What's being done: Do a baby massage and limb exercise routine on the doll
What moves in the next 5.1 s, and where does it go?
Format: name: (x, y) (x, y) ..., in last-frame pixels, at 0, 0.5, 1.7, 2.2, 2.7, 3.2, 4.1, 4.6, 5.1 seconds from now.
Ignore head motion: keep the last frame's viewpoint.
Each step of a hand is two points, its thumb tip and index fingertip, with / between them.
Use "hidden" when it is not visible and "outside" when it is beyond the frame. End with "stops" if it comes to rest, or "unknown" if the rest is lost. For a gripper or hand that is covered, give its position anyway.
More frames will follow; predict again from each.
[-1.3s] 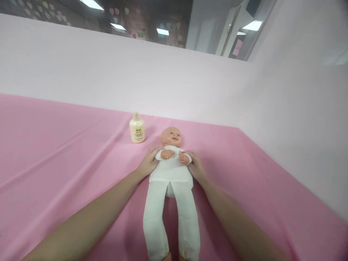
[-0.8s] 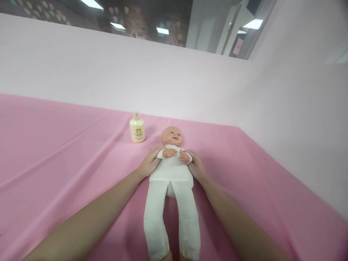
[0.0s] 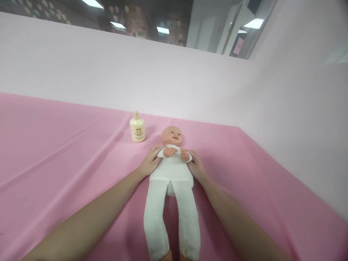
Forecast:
left hand: (162, 155)/(166, 148) (162, 154)/(166, 147) (162, 152)/(162, 144) (162, 151)/(162, 143) (162, 151)/(163, 144) (162, 151)/(163, 144) (162, 154)/(165, 146) (161, 151)/(163, 144) (159, 150)/(158, 142)
right hand: (186, 159)/(182, 152) (186, 158)/(183, 152) (189, 157)/(186, 151) (189, 158)/(186, 150) (189, 159)/(186, 150) (188, 159)/(186, 150) (187, 158)/(183, 149) (189, 153)/(188, 148) (191, 154)/(191, 146)

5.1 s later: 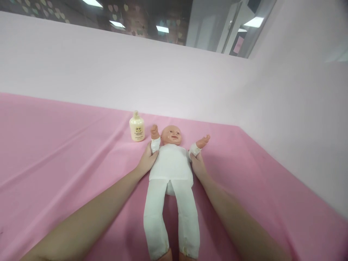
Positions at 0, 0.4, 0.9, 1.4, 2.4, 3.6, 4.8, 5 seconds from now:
right hand: (190, 153)/(191, 145) (188, 158)/(185, 149) (186, 156)/(184, 147) stops

